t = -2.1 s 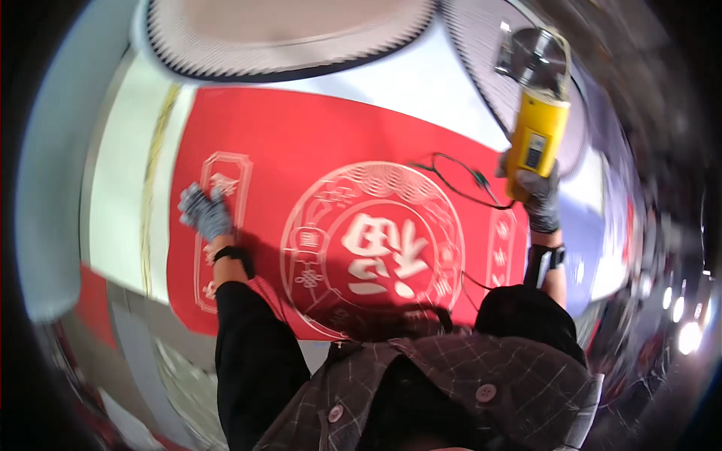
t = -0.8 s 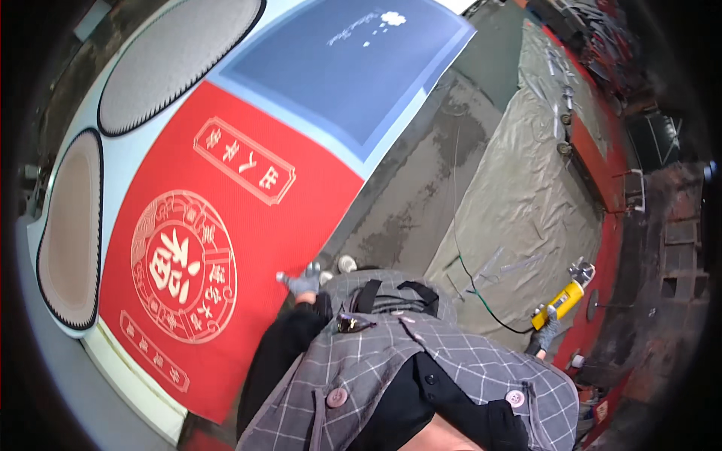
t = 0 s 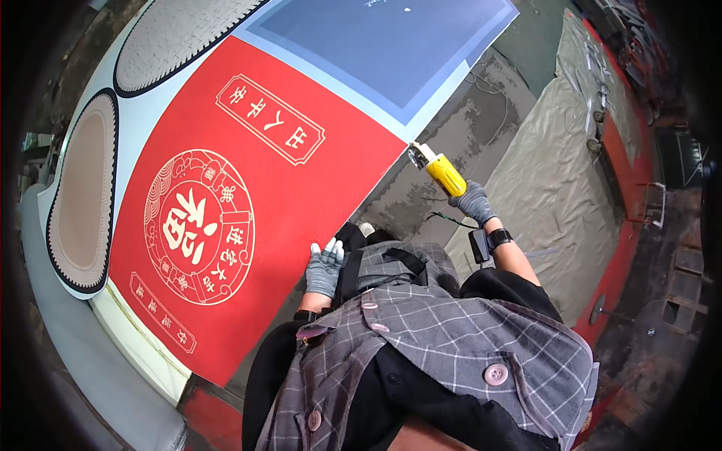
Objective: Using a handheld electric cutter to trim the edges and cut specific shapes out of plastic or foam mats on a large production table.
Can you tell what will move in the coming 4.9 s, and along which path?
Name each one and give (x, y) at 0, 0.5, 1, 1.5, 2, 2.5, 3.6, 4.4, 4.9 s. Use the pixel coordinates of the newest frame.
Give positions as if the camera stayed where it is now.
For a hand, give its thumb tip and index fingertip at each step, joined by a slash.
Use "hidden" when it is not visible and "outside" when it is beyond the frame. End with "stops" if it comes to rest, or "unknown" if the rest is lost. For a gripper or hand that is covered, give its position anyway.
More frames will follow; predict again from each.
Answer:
yellow electric cutter: (441, 171) (436, 153) (427, 139) (382, 115) (344, 86) (306, 61) (248, 21) (565, 112) (592, 121)
red mat with Chinese characters: (214, 214) (214, 214) (214, 214) (214, 214) (214, 214) (214, 214) (214, 214) (214, 214) (200, 212)
left hand: (308, 247)/(327, 242) (311, 249)/(329, 243) (285, 217)/(297, 220) (229, 144)/(207, 146) (234, 147)/(212, 148) (236, 149)/(214, 150) (240, 153)/(218, 153) (242, 227)/(230, 240) (307, 253)/(308, 244)
right hand: (450, 200)/(459, 192) (447, 181)/(454, 173) (437, 164)/(444, 155) (394, 141)/(401, 129) (354, 109)/(363, 100) (313, 81)/(322, 73) (253, 37)/(260, 34) (555, 119)/(548, 115) (588, 125)/(580, 121)

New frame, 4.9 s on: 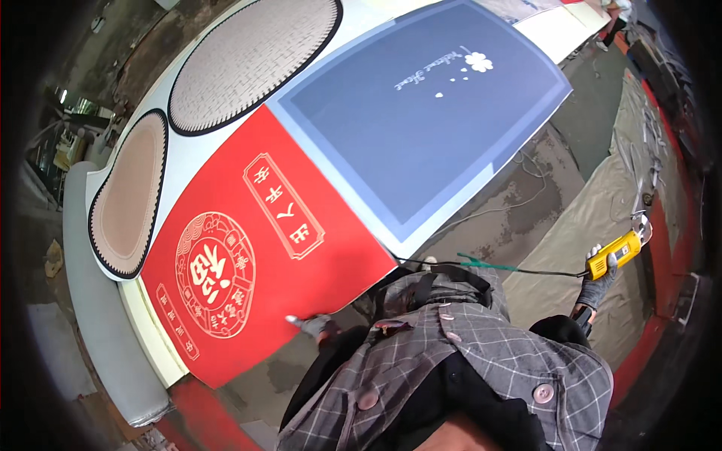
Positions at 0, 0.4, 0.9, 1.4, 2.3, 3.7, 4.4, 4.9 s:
yellow electric cutter: (618, 250) (583, 239) (583, 267) (578, 282) (571, 240) (628, 223) (632, 168) (631, 163)
red mat with Chinese characters: (231, 254) (180, 189) outside (467, 84) (454, 97) (470, 97) (467, 102) (503, 66)
left hand: (304, 318)/(306, 311) (118, 209)/(136, 194) outside (388, 149)/(383, 162) (342, 103)/(337, 100) (558, 112)/(563, 99) (559, 98)/(559, 94) (571, 32)/(561, 27)
right hand: (610, 257)/(605, 248) (575, 247)/(566, 242) (572, 276)/(569, 270) (569, 285)/(567, 282) (561, 250)/(557, 249) (625, 227)/(616, 227) (631, 171)/(625, 175) (631, 168)/(624, 173)

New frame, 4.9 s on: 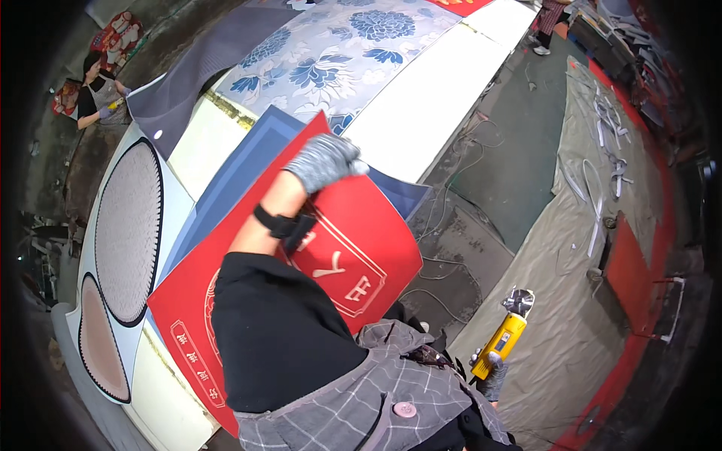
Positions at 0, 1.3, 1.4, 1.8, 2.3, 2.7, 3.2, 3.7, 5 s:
yellow electric cutter: (504, 335) (496, 333) (492, 336) (464, 392) (301, 438) (236, 422) (220, 401) (240, 450) outside
red mat with Chinese characters: (276, 276) (239, 291) (237, 291) (228, 310) (209, 320) stops
pale blue sheet printed with two oval mats: (126, 242) (126, 242) (126, 242) (126, 242) (126, 242) (126, 242) (126, 242) (130, 246) (149, 304)
left hand: (364, 168)/(349, 161) (316, 353)/(306, 339) (317, 351)/(307, 337) (338, 365)/(331, 351) (250, 444)/(248, 439) (210, 441)/(212, 435) (171, 403)/(177, 397) (136, 344)/(139, 343) (171, 404)/(170, 396)
right hand: (493, 356)/(489, 349) (495, 356)/(486, 343) (494, 359)/(485, 346) (467, 412)/(459, 395) outside/(310, 440) (243, 435)/(247, 426) (226, 415)/(229, 408) outside outside

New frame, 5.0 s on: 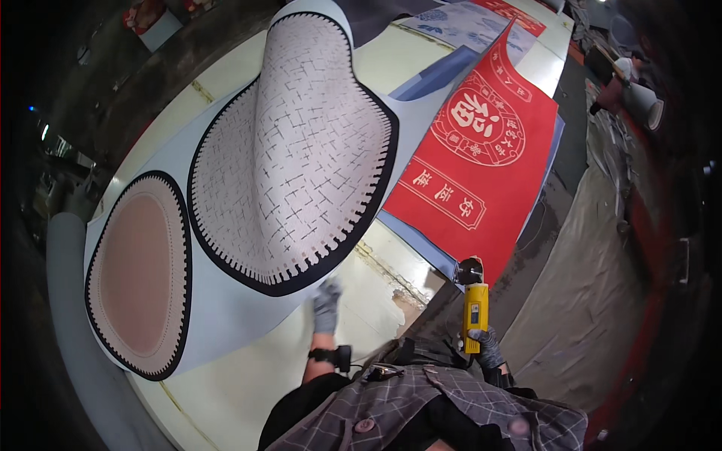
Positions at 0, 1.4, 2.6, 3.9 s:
yellow electric cutter: (475, 308) (512, 375) (409, 445) (436, 446)
pale blue sheet printed with two oval mats: (276, 180) (256, 229) (215, 257) (245, 209)
left hand: (324, 281)/(326, 267) (323, 354)/(320, 332) (192, 391)/(198, 380) (334, 374)/(368, 361)
right hand: (476, 332)/(469, 325) (503, 393)/(498, 383) outside/(399, 446) outside/(422, 447)

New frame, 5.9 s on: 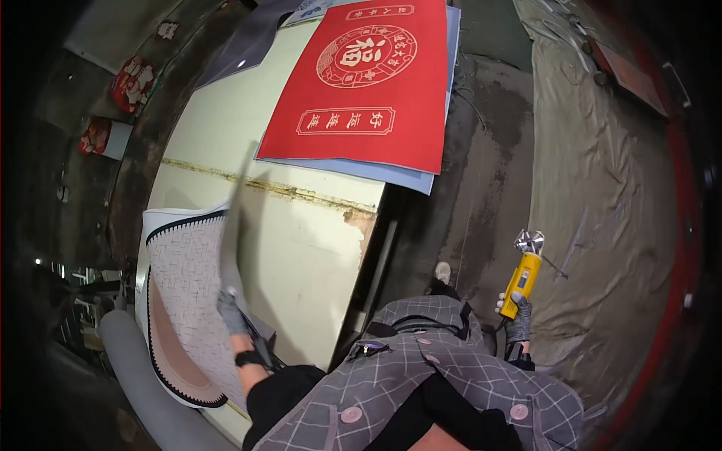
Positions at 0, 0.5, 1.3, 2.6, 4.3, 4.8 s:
yellow electric cutter: (522, 277) (543, 266) (448, 213) (389, 176) (382, 51) (495, 97)
pale blue sheet printed with two oval mats: (197, 288) (234, 201) (274, 188) (267, 183) (272, 147) (272, 147)
pale blue corner offcut: hidden hidden hidden hidden (400, 102) outside
left hand: (231, 296)/(232, 289) (315, 60)/(319, 61) (312, 258)/(326, 261) (310, 241)/(327, 250) (376, 149)/(382, 145) (382, 10)/(382, 6)
right hand: (514, 293)/(509, 289) (534, 280)/(531, 278) (440, 239)/(439, 233) (379, 194)/(387, 191) (386, 58)/(387, 61) (487, 100)/(485, 107)

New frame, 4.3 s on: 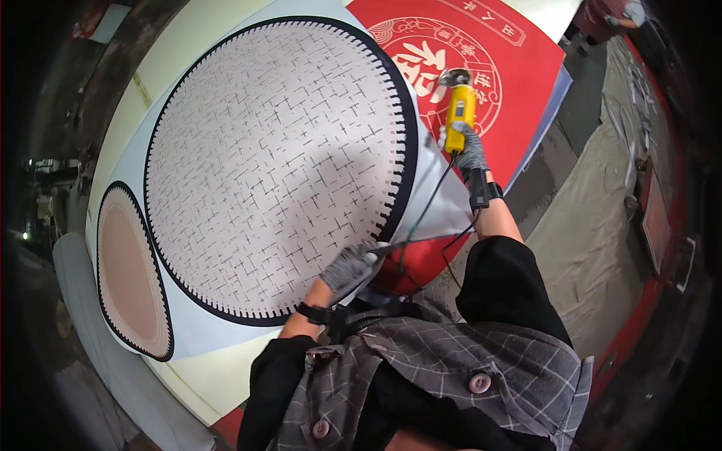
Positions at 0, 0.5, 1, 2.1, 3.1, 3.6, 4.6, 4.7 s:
yellow electric cutter: (459, 110) (534, 268) (470, 263) (450, 298) (467, 148) (439, 120) (328, 46) (325, 47)
pale blue sheet printed with two oval mats: (265, 175) (265, 175) (200, 212) (247, 176) (284, 216) stops
pale blue corner offcut: (438, 203) (461, 22) hidden hidden hidden hidden hidden hidden
left hand: (378, 258)/(388, 249) (520, 133)/(523, 117) (275, 245)/(270, 239) (288, 278)/(301, 283) (281, 263)/(267, 260) (283, 217)/(258, 222) (260, 193)/(240, 196) (260, 193)/(240, 196)
right hand: (459, 129)/(456, 124) (524, 268)/(518, 263) (472, 281)/(469, 275) (445, 330)/(435, 296) (476, 179)/(483, 168) (448, 149)/(452, 134) (347, 59)/(346, 51) (344, 60)/(343, 52)

